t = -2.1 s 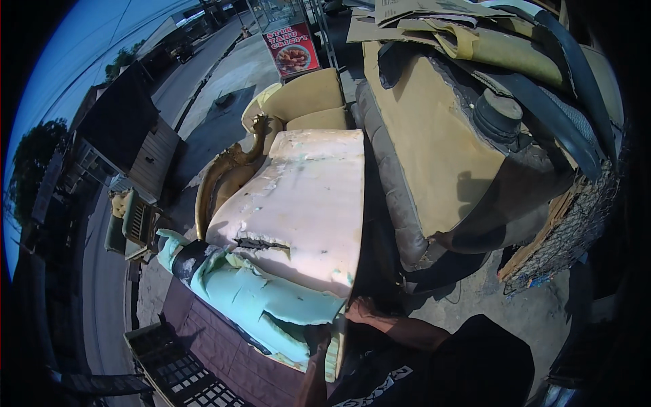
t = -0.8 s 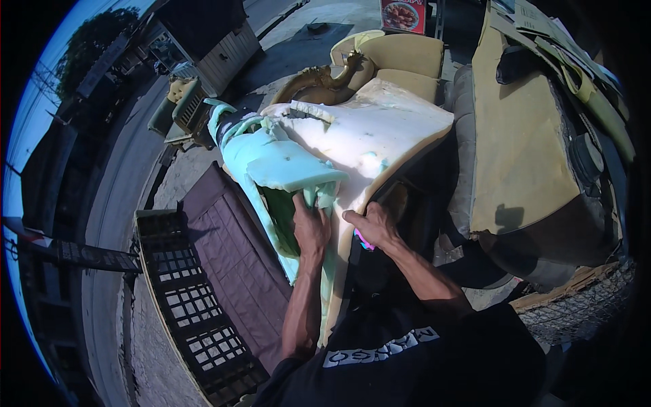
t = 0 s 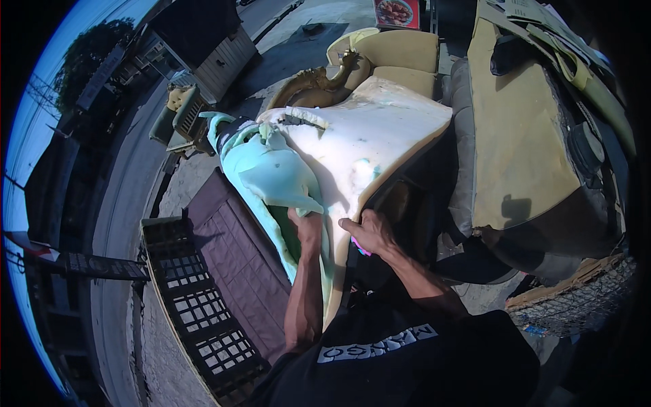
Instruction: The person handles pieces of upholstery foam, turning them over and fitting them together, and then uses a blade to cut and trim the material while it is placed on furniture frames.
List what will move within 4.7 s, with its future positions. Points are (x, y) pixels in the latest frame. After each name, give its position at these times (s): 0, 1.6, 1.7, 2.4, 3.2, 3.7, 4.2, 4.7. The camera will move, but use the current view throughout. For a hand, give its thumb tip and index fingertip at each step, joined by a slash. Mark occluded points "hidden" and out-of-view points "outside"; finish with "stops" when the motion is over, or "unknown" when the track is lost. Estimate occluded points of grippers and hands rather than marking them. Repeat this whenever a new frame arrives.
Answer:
large torn pale pink foam sheet: (356, 144) (356, 144) (356, 145) (362, 144) (366, 178) (358, 166) (354, 157) (354, 155)
mint green foam sheet with black strip: (273, 183) (271, 183) (273, 186) (283, 192) (279, 221) (269, 220) stops
pink and blue tape measure: (360, 247) (367, 249) (367, 249) (384, 261) (398, 272) (321, 203) (323, 201) (326, 200)
left hand: (314, 195)/(313, 195) (320, 214)/(319, 209) (319, 213)/(318, 209) (363, 191)/(345, 179) (324, 231)/(309, 219) (307, 185)/(292, 171) (294, 187)/(286, 183) (288, 181)/(284, 181)
right hand: (342, 222)/(359, 234) (347, 225)/(368, 237) (347, 225)/(368, 237) (355, 223)/(363, 234) (379, 255)/(389, 259) (307, 186)/(304, 181) (311, 185)/(303, 175) (308, 184)/(302, 174)

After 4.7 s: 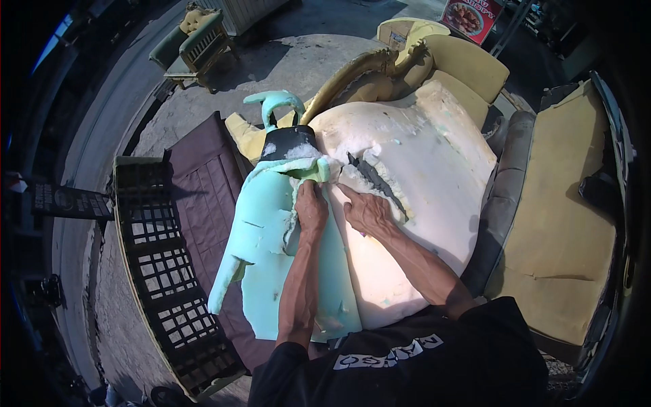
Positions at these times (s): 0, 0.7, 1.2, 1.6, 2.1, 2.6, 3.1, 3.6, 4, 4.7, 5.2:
large torn pale pink foam sheet: (415, 193) (413, 193) (410, 188) (401, 184) (410, 185) (406, 182) (405, 181) (407, 184) (402, 181) (400, 187) (387, 197)
mint green foam sheet with black strip: (283, 232) (282, 229) (279, 226) (275, 232) (279, 226) (276, 226) (275, 229) (280, 233) (277, 238) (282, 249) (280, 244)
pink and blue tape measure: (364, 233) hidden hidden hidden hidden (340, 185) hidden hidden hidden hidden (326, 231)
left hand: (319, 188)/(314, 186) (323, 184)/(319, 170) (323, 180)/(316, 168) (316, 180)/(310, 175) (312, 175)/(309, 173) (306, 174)/(299, 164) (311, 166)/(294, 159) (294, 184)/(275, 178) (324, 176)/(312, 166) (297, 227)/(289, 224) (345, 218)/(329, 197)
right hand: (348, 206)/(341, 188) (336, 186)/(331, 154) (336, 177)/(335, 156) (336, 172)/(333, 156) (336, 167)/(340, 161) (329, 160)/(335, 157) (324, 168)/(325, 154) (327, 170)/(328, 152) (325, 171)/(326, 153) (328, 169)/(330, 152) (316, 204)/(316, 188)

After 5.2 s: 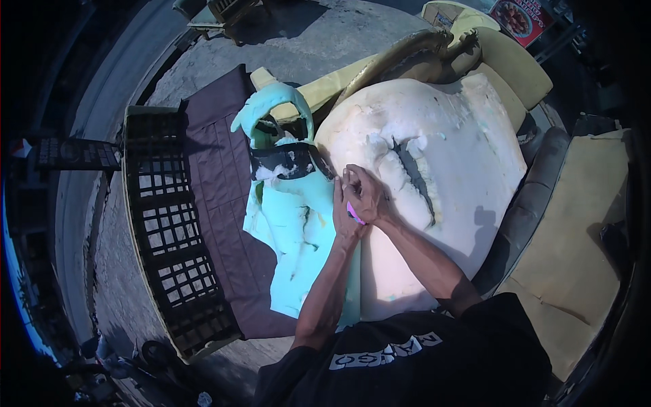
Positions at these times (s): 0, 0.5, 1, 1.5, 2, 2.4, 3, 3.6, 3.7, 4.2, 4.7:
large torn pale pink foam sheet: (421, 185) (400, 194) (392, 192) (391, 189) (390, 188) (388, 189) (389, 196) (386, 198) (383, 202) (380, 203) (374, 205)
mint green foam sheet with black strip: (300, 219) (294, 232) (299, 224) (290, 220) (289, 221) (277, 245) (286, 235) (264, 243) (267, 241) (257, 234) (262, 224)
pink and blue tape measure: (355, 214) (374, 204) (365, 213) (365, 212) (351, 205) (350, 205) (365, 236) (361, 236) (355, 240) (348, 244) (349, 238)
left hand: (374, 200)/(360, 174) (337, 223)/(326, 205) (360, 248)/(358, 237) (333, 236)/(331, 231) (336, 204)/(330, 188) (291, 245)/(287, 239) (355, 255)/(345, 234) (297, 284)/(293, 267) (309, 282)/(303, 264) (307, 282)/(301, 267) (266, 261)/(260, 251)
right hand: (348, 183)/(350, 165) (372, 179)/(369, 175) (364, 186)/(361, 184) (361, 185)/(359, 185) (356, 183)/(354, 181) (353, 184)/(352, 183) (372, 212)/(367, 209) (365, 213)/(362, 211) (358, 216)/(355, 214) (350, 226)/(348, 224) (342, 230)/(342, 230)

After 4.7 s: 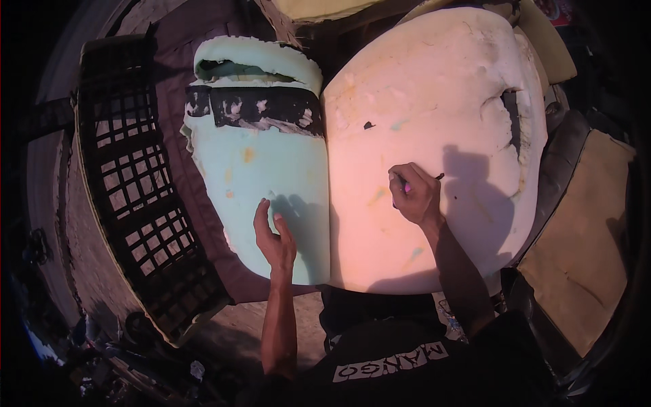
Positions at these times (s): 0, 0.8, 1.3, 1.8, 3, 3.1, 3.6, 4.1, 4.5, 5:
large torn pale pink foam sheet: (435, 144) (412, 139) (413, 139) (407, 139) (548, 148) (608, 153) hidden (548, 75) (526, 64) (541, 63)
mint green foam sheet with black strip: (262, 163) (259, 177) (251, 187) (251, 186) (430, 279) (540, 305) (542, 201) (491, 166) (483, 156) (486, 164)
pink and blue tape measure: (406, 187) (403, 199) (411, 196) (401, 207) (547, 238) (595, 230) hidden (533, 177) (511, 162) (514, 158)
left hand: (271, 218)/(261, 204) (291, 167)/(281, 154) (306, 163)/(301, 149) (293, 190)/(285, 177) outside unknown
right hand: (396, 175)/(395, 174) (407, 177)/(405, 172) (417, 180)/(412, 173) (404, 192)/(401, 185) (566, 211)/(560, 198) (610, 209)/(610, 189) unknown

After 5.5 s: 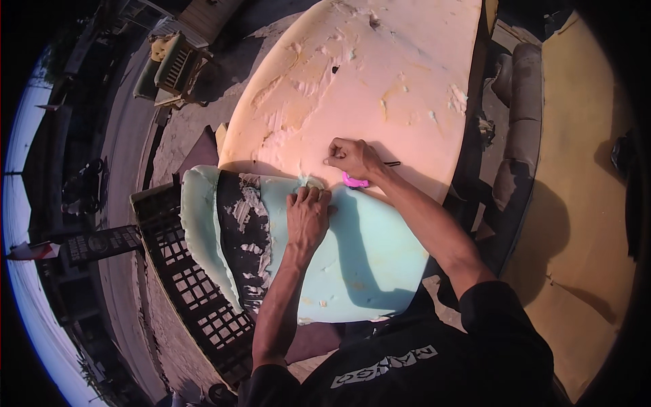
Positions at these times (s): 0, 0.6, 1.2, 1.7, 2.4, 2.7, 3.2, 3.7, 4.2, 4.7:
large torn pale pink foam sheet: (366, 92) (366, 88) (366, 85) (364, 87) (360, 89) (363, 92) (363, 95) (376, 106) (380, 106) (389, 107)
pink and blue tape measure: (355, 180) (332, 178) (332, 174) (332, 175) (340, 170) (359, 174) (386, 188) (424, 215) (415, 219) (408, 237)
left hand: (333, 210)/(326, 197) (304, 178)/(300, 185) (317, 194)/(312, 195) (331, 197)/(324, 193) (346, 202)/(345, 186) (340, 225)/(341, 220) (357, 230)/(356, 224) (418, 258)/(418, 235) (405, 263)/(408, 237) (391, 260)/(393, 255)
right hand: (326, 163)/(334, 157) (303, 165)/(310, 158) (304, 170)/(311, 162) (301, 168)/(313, 160) (308, 167)/(316, 158) (325, 175)/(336, 165) (355, 180)/(371, 174) (397, 205)/(410, 201) (393, 204)/(407, 200) (392, 213)/(395, 214)

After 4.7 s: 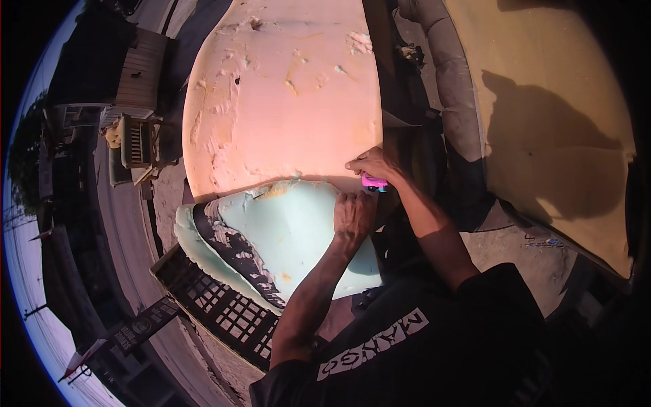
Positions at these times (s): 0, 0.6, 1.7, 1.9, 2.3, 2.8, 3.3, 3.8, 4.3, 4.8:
large torn pale pink foam sheet: (283, 86) (287, 87) (285, 90) (295, 73) (283, 75) (267, 86) (269, 84) (277, 81) (267, 88) (270, 84)
pink and blue tape measure: (374, 182) (367, 187) (367, 195) (377, 196) (374, 192) (375, 204) (322, 166) (324, 162) (317, 168) (318, 168)
left hand: (365, 209)/(366, 204) (359, 202)/(351, 195) (341, 221)/(346, 214) (360, 216)/(362, 205) (356, 217)/(355, 212) (319, 174)/(303, 161) (304, 183)/(299, 185) (316, 189)/(312, 189) (325, 201)/(320, 197) (296, 187)/(291, 188)
right hand: (346, 168)/(353, 169) (342, 168)/(352, 170) (341, 178)/(348, 179) (350, 178)/(355, 182) (355, 174)/(361, 176) (353, 196)/(348, 191) (295, 165)/(297, 163) (298, 165)/(299, 165) (296, 166)/(298, 167) (291, 166)/(295, 164)

